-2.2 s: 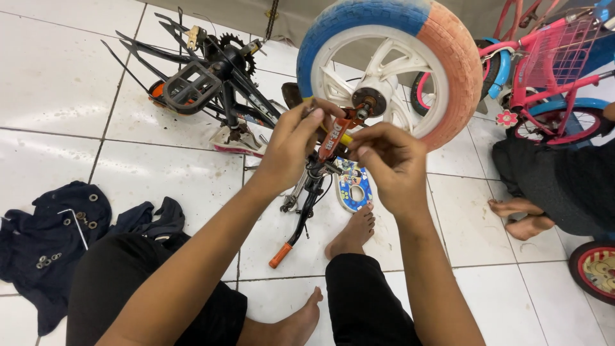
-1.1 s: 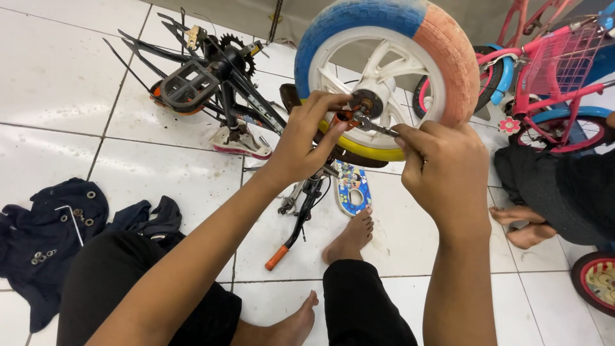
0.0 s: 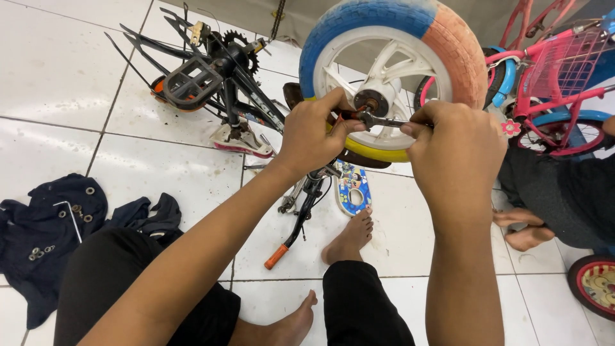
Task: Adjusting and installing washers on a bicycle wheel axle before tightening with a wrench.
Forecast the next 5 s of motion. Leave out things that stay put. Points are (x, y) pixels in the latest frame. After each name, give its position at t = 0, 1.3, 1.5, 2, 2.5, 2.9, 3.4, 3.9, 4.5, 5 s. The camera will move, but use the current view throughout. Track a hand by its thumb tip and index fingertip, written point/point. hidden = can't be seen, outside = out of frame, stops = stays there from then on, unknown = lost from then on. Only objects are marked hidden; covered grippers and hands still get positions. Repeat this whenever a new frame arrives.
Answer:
metal open-end wrench: (386, 122) (386, 129) (380, 134) (358, 144) (387, 131) (384, 121) (385, 116) (372, 137) (370, 147) (392, 122)
left hand: (366, 122)/(344, 117) (348, 140)/(347, 115) stops
right hand: (421, 127)/(416, 130) (402, 141)/(411, 140) (389, 147)/(397, 149) (349, 154)/(354, 156) (407, 135)/(402, 137) (413, 126)/(403, 126) (419, 117)/(416, 122) (367, 152)/(369, 168) (375, 160)/(367, 168) (417, 126)/(415, 124)

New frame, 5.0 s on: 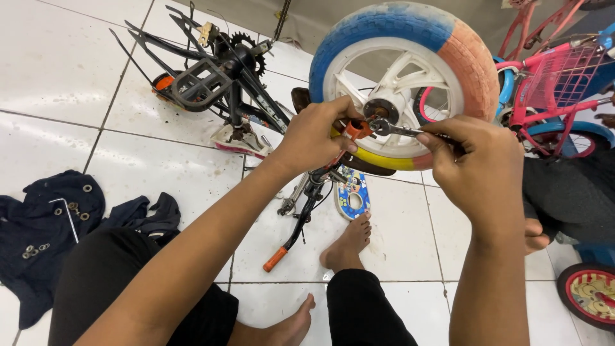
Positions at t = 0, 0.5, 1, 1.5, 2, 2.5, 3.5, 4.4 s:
metal open-end wrench: (402, 132) (395, 121) (396, 132) (375, 143) (372, 159) (392, 136) (386, 141) (395, 123)
right hand: (427, 137)/(425, 135) (423, 117)/(427, 127) (422, 142)/(422, 151) (374, 153)/(363, 175) (380, 174)/(381, 177) (416, 142)/(414, 140) (392, 156)/(385, 176) (427, 121)/(446, 135)

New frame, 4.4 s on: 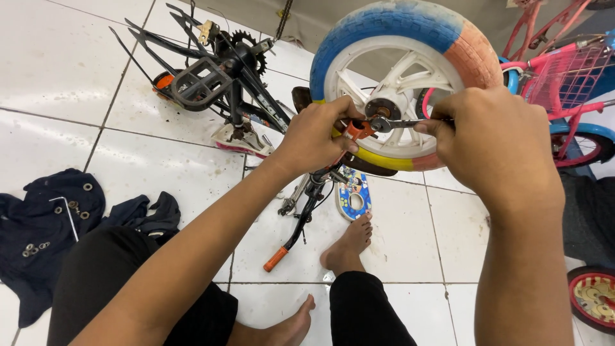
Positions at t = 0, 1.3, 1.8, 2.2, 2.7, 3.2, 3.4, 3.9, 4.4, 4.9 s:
metal open-end wrench: (398, 124) (388, 143) (374, 142) (381, 158) (401, 137) (398, 131) (397, 135) (397, 141) (393, 141) (376, 143)
left hand: (355, 147)/(358, 123) (356, 149)/(358, 121) (357, 149)/(359, 118) (357, 150)/(358, 120) (357, 149)/(358, 122) (357, 150)/(357, 124) (358, 148)/(359, 123) (375, 137)/(361, 123) (357, 146)/(358, 122) (356, 143)/(356, 122)
right hand: (430, 122)/(449, 137) (396, 158)/(397, 173) (368, 151)/(355, 174) (390, 172)/(391, 174) (427, 144)/(428, 141) (426, 138)/(424, 135) (427, 143)/(426, 153) (410, 154)/(412, 168) (407, 152)/(412, 172) (371, 150)/(357, 171)

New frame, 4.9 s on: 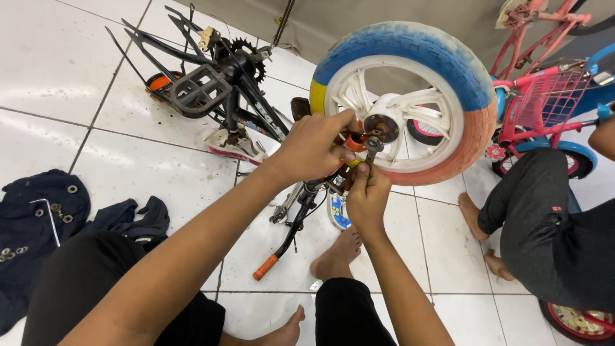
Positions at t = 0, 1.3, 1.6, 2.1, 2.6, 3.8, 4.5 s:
metal open-end wrench: (371, 155) (393, 155) (394, 151) (394, 150) (392, 154) (382, 149) (371, 151)
left hand: (353, 155)/(353, 134) (351, 157)/(355, 135) (353, 157)/(354, 135) (374, 153)/(360, 130) (374, 142)/(362, 137) (359, 127)/(370, 129) (362, 129)/(371, 132)
right hand: (367, 162)/(351, 182) (410, 170)/(408, 165) (415, 164)/(413, 158) (417, 158)/(419, 158) (410, 172)/(409, 169) (390, 158)/(405, 174) (372, 158)/(355, 177)

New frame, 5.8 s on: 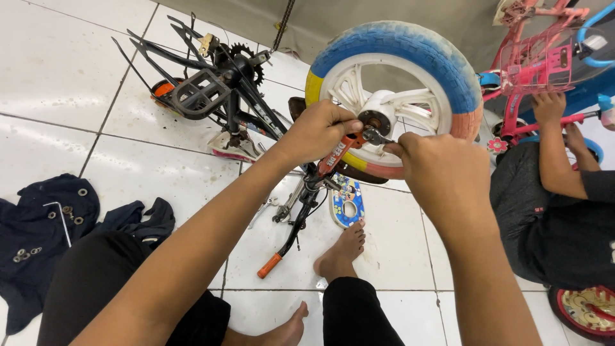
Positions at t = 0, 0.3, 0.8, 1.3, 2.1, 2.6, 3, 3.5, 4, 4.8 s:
metal open-end wrench: (381, 139) (380, 135) (368, 134) (374, 136) (367, 143) (398, 148) (376, 142) (375, 141) (376, 142) (366, 143)
right hand: (397, 147)/(407, 149) (403, 133)/(404, 138) (404, 140)/(394, 145) (400, 143)/(405, 144) (370, 150)/(352, 166) (404, 153)/(407, 168) (387, 150)/(402, 154) (386, 151)/(403, 153) (384, 153)/(394, 158) (367, 151)/(351, 164)

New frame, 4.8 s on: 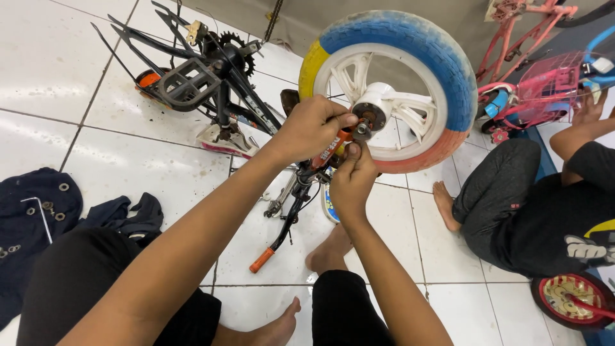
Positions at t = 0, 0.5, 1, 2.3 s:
metal open-end wrench: (359, 136) (359, 153) (372, 131) (370, 132)
right hand: (360, 145)/(343, 158) (361, 157)/(363, 167) (385, 133)/(396, 130) (387, 138)/(398, 134)

